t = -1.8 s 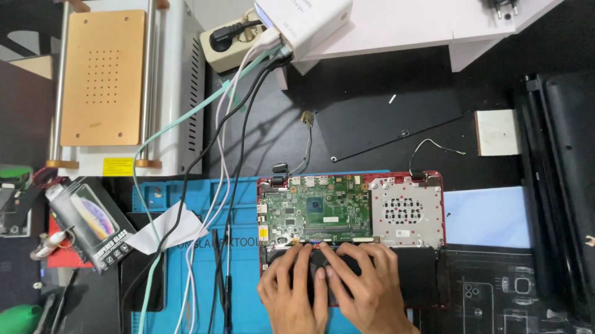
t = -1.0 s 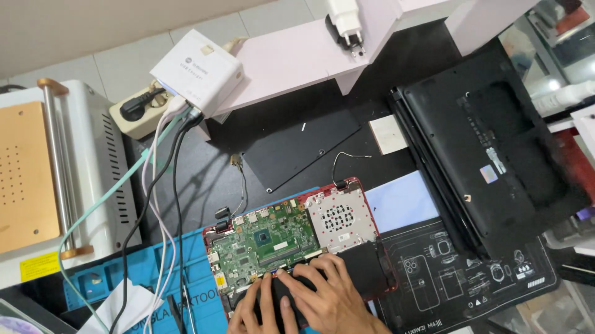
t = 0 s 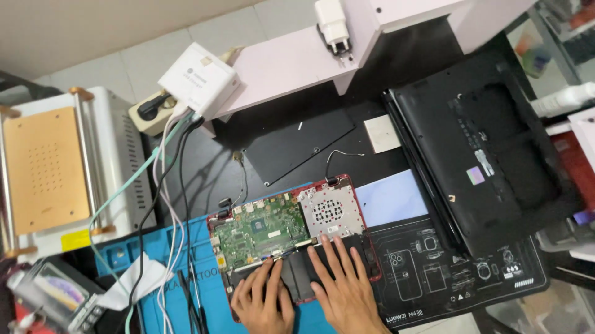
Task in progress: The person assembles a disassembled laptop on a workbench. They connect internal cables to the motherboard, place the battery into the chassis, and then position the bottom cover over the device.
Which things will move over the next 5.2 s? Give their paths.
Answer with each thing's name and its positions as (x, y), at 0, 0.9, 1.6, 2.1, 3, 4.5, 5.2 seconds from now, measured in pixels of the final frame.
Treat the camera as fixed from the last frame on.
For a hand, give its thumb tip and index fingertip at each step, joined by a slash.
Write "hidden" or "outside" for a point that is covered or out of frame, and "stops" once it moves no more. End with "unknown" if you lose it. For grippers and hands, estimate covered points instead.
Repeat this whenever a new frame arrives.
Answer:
black laptop bottom cover: (483, 156) (483, 156) (483, 156) (483, 156) (486, 150) (284, 268) (293, 264)
left hand: (279, 280)/(276, 261) (284, 299)/(274, 275) (291, 291)/(282, 267) (292, 292)/(284, 267) (293, 293)/(286, 270) (219, 321)/(212, 313) (247, 311)/(222, 300)
right hand: (314, 285)/(313, 247) (295, 316)/(300, 258) (304, 305)/(306, 252) (305, 307)/(309, 252) (432, 213)/(510, 161) (339, 327)/(300, 272) (358, 256)/(371, 229)

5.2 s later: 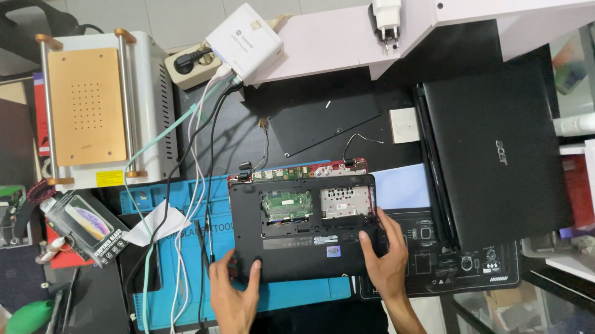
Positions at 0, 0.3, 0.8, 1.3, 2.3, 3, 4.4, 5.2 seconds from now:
black laptop bottom cover: (303, 229) (305, 224) (307, 240) (372, 208) (491, 156) (471, 159) stops
display cable with gold connector: (267, 146) (267, 146) (267, 146) (267, 146) (267, 146) (252, 141) stops
left hand: (255, 264)/(233, 251) (258, 262)/(231, 248) (251, 274)/(238, 271) (296, 230)/(288, 218) (409, 153)/(404, 120) (218, 173)/(223, 166) (232, 188)/(228, 181) (235, 184)/(230, 180)
right hand: (364, 233)/(380, 210) (364, 227)/(379, 203) (369, 226)/(380, 210) (443, 223)/(462, 205) (515, 219)/(554, 211) (241, 183)/(243, 167) (242, 184)/(243, 179) (244, 180)/(247, 177)

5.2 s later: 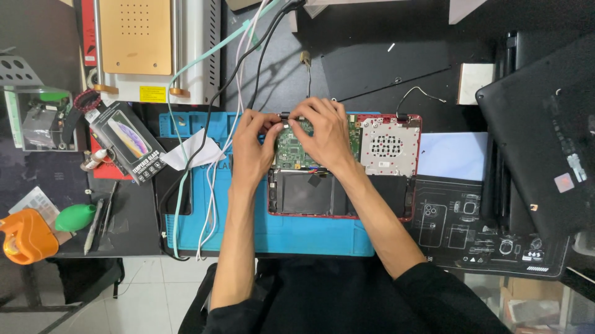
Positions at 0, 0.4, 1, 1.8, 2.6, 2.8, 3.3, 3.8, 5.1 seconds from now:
red laptop chassis with motherboard: (344, 165) (344, 165) (344, 165) (344, 165) (344, 165) (344, 165) (347, 175) (349, 177) (341, 181)
display cable with gold connector: (310, 81) (311, 80) (311, 81) (312, 80) (301, 82) (303, 85) (307, 92) (334, 110) (334, 110)
left hand: (280, 126)/(276, 120) (279, 127)/(277, 119) (280, 127)/(273, 119) (282, 125)/(270, 113) (282, 126)/(271, 113) (278, 124)/(270, 111) (301, 111)/(296, 108) (289, 137)/(287, 135) (281, 162)/(283, 160)
right hand: (292, 122)/(294, 120) (290, 124)/(295, 121) (289, 126)/(295, 121) (290, 127)/(296, 116) (298, 123)/(297, 107) (330, 134)/(333, 116) (395, 175)/(408, 155) (397, 175)/(409, 154) (394, 175)/(404, 156)

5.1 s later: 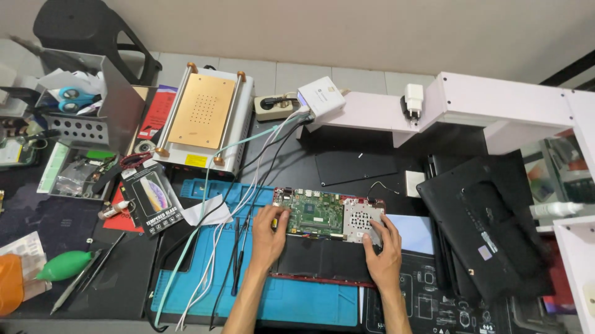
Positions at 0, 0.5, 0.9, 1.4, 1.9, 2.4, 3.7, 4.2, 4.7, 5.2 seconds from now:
thin black and white antenna wire: (377, 182) (377, 182) (377, 182) (377, 182) (377, 182) (377, 182) (342, 198) (346, 197) (360, 199) (368, 187)
left hand: (286, 213)/(287, 212) (276, 217)/(280, 213) (278, 214)/(282, 211) (279, 221)/(282, 211) (366, 294)/(370, 282) (316, 246)/(317, 237) (282, 242)/(282, 227) stops
right hand: (366, 235)/(372, 222) (366, 236)/(372, 223) (367, 234)/(373, 221) (369, 235)/(375, 221) (371, 236)/(378, 222) (370, 234)/(378, 220) (365, 201)/(368, 188) (367, 200)/(365, 196) (376, 196)/(374, 195) (376, 196)/(374, 194)

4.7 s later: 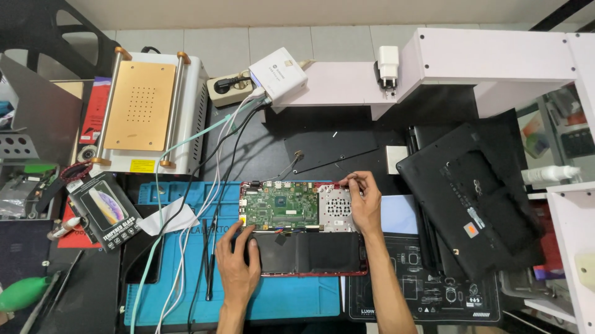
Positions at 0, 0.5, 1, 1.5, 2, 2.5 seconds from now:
thin black and white antenna wire: (338, 182) (345, 168) (345, 167) (345, 168) (347, 188) (329, 197)
right hand: (351, 180)/(349, 178) (351, 180)/(349, 177) (350, 179)/(348, 177) (350, 179)/(348, 177) (355, 194)/(351, 189) (340, 206)/(341, 201)

